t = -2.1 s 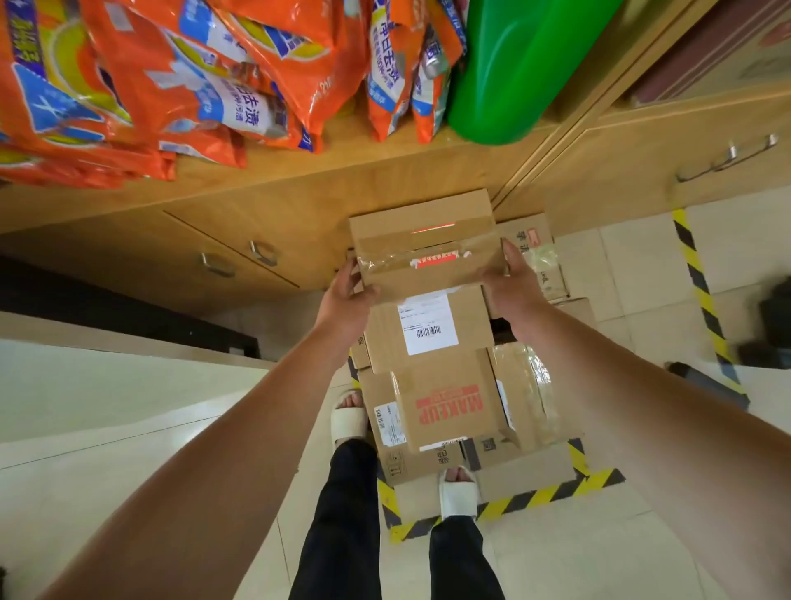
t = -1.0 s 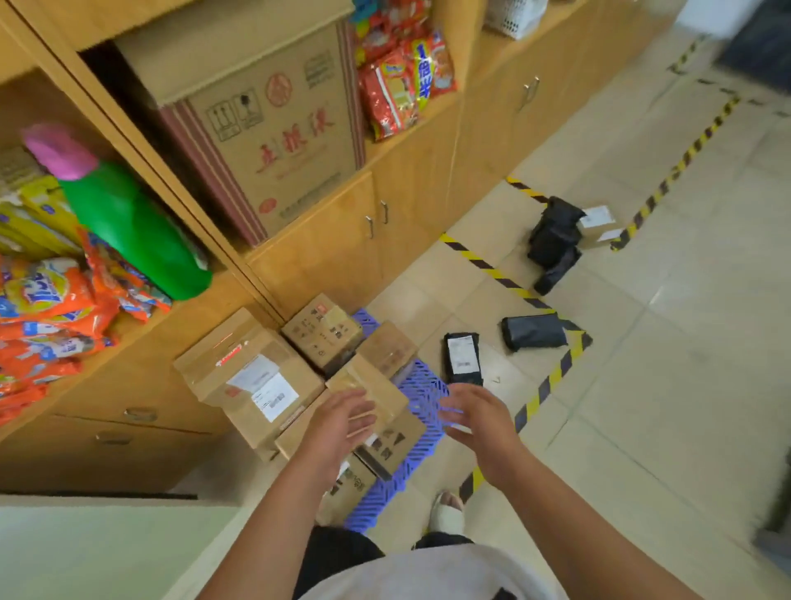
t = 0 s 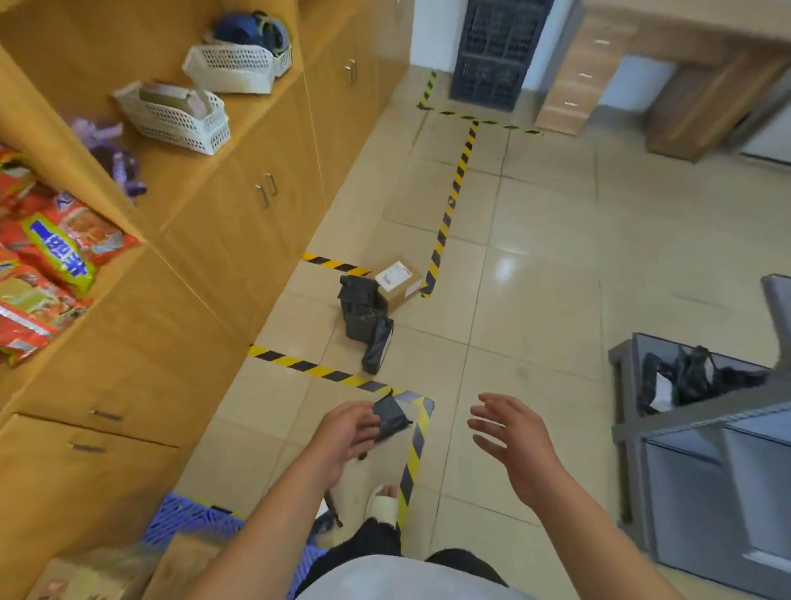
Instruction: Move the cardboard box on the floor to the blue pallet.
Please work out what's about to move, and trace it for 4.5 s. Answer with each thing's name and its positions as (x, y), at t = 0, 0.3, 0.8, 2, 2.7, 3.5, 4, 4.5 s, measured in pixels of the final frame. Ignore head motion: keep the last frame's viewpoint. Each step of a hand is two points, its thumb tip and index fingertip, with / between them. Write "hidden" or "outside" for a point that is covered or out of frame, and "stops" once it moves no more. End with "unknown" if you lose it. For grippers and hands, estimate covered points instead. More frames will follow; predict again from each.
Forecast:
cardboard box with two white labels: (398, 283) (398, 283) (398, 283) (396, 277) (413, 165) (420, 79) (459, 125) (572, 219)
left hand: (366, 410)/(375, 407) (429, 313)/(433, 316) (453, 235)/(452, 240) (395, 280)/(385, 294) (405, 183)/(405, 192) (431, 96)/(424, 103) (519, 111)/(500, 149) (682, 211)/(606, 257)
right hand: (490, 407)/(479, 402) (543, 318)/(533, 319) (528, 199)/(522, 206) (411, 257)/(412, 260) (406, 127)/(399, 137) (429, 21)/(411, 37) (447, 76)/(441, 77) (542, 153)/(529, 168)

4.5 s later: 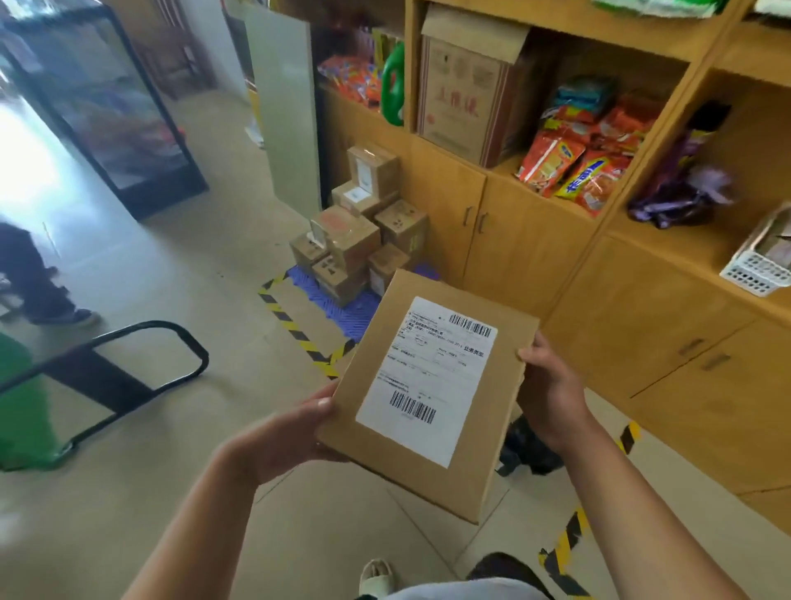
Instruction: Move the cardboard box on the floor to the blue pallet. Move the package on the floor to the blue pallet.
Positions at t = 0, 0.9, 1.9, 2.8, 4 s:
cardboard box with two white labels: (430, 390) (299, 227) (313, 158) (399, 185) (399, 192)
left hand: (345, 410)/(369, 391) (247, 228)/(258, 223) (264, 140)/(287, 132) (339, 171)/(349, 156) (297, 175)/(302, 178)
right hand: (514, 350)/(494, 325) (327, 172)/(336, 185) (314, 131)/(341, 127) (381, 183)/(400, 159) (305, 174)/(305, 168)

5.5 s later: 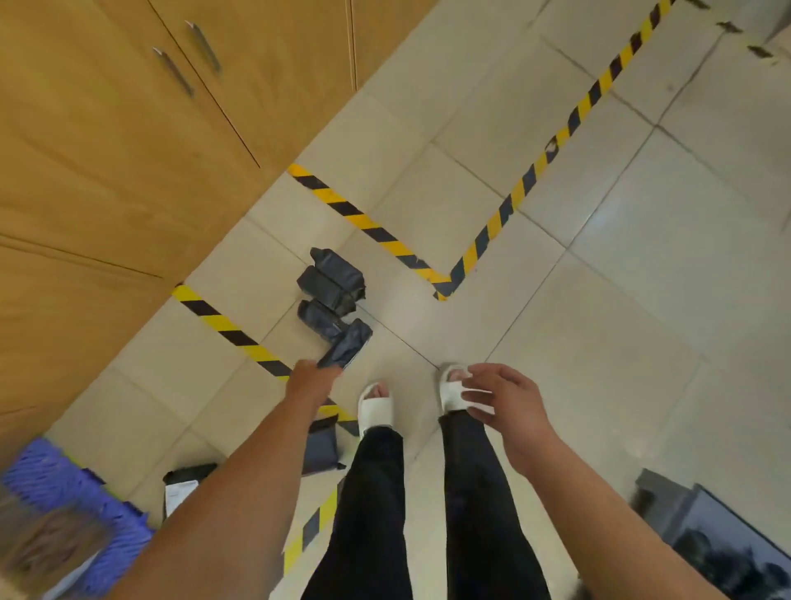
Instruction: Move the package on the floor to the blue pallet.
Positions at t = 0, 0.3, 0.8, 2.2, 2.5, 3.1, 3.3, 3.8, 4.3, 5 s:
black plastic package with label: (320, 319) (320, 319) (314, 320) outside outside outside outside outside outside outside
left hand: (348, 371)/(330, 374) (350, 312)/(306, 324) (343, 316)/(315, 330) unknown
right hand: (476, 378)/(468, 374) (441, 333)/(432, 329) (440, 321)/(435, 320) outside outside outside outside outside outside outside

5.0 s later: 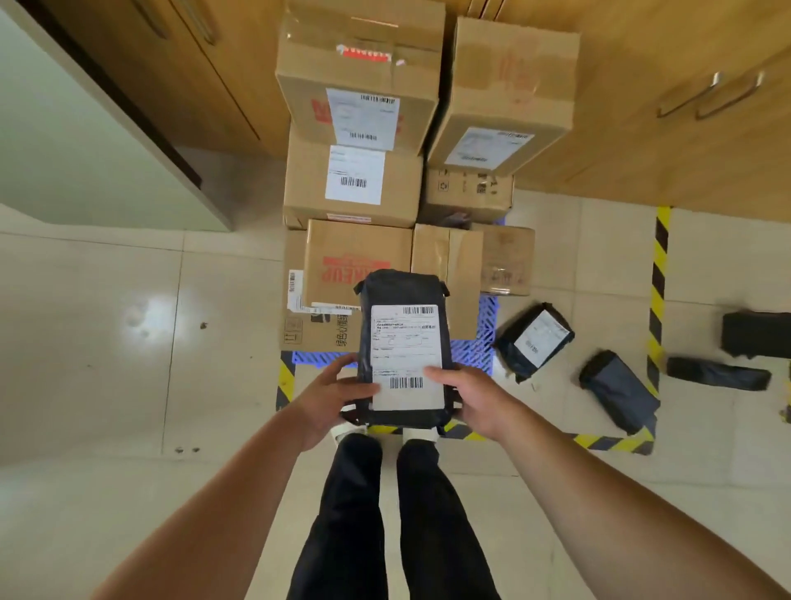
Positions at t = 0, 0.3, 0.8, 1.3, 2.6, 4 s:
black plastic package with label: (404, 350) (352, 309) (347, 247) stops
small black plastic package with label: (535, 341) (535, 341) (535, 341) (535, 341) (535, 341) (557, 358)
left hand: (378, 396)/(371, 364) (359, 354)/(341, 330) (389, 266)/(373, 272) (369, 291)/(372, 293) (714, 587)/(721, 583) (552, 362)/(539, 326)
right hand: (422, 373)/(417, 368) (438, 335)/(429, 342) (434, 302)/(459, 284) (449, 313)/(464, 295) outside (621, 346)/(619, 346)

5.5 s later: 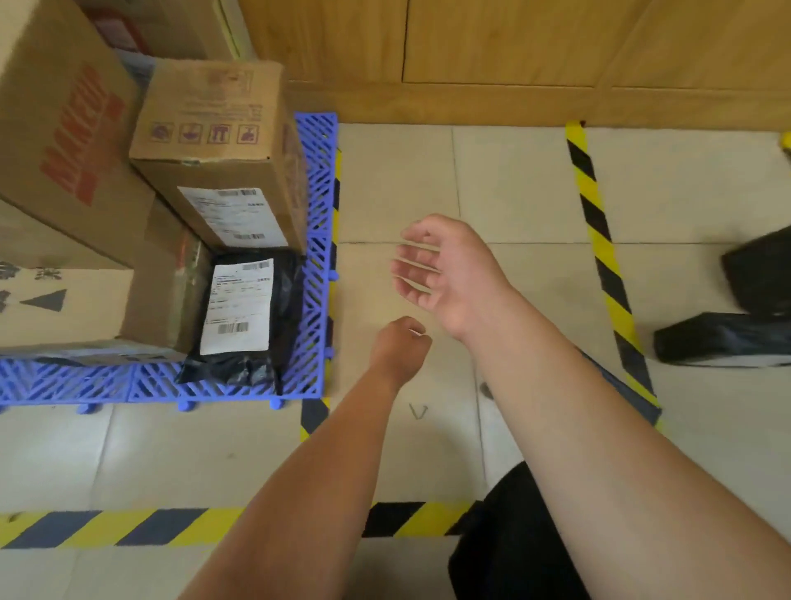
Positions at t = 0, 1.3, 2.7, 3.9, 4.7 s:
black plastic package with label: (624, 390) (412, 186) (238, 315) (244, 296) (244, 296)
left hand: (423, 338)/(421, 333) (363, 189)/(391, 220) (130, 435)/(151, 403) unknown
right hand: (408, 234)/(405, 237) (454, 183)/(429, 197) (238, 302)/(264, 293) unknown

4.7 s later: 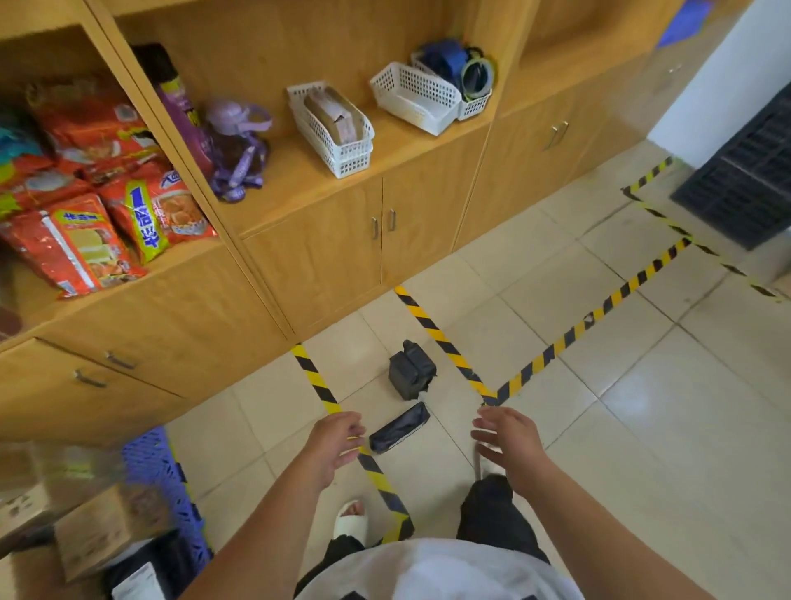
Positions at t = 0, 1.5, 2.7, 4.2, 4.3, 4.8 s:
flat black plastic package with label: (399, 427) (397, 443) (363, 473) outside outside outside
left hand: (358, 417)/(364, 419) (402, 436)/(394, 423) (375, 573)/(321, 577) outside outside outside
right hand: (483, 416)/(477, 416) (454, 403)/(453, 405) (395, 392)/(358, 397) outside outside outside

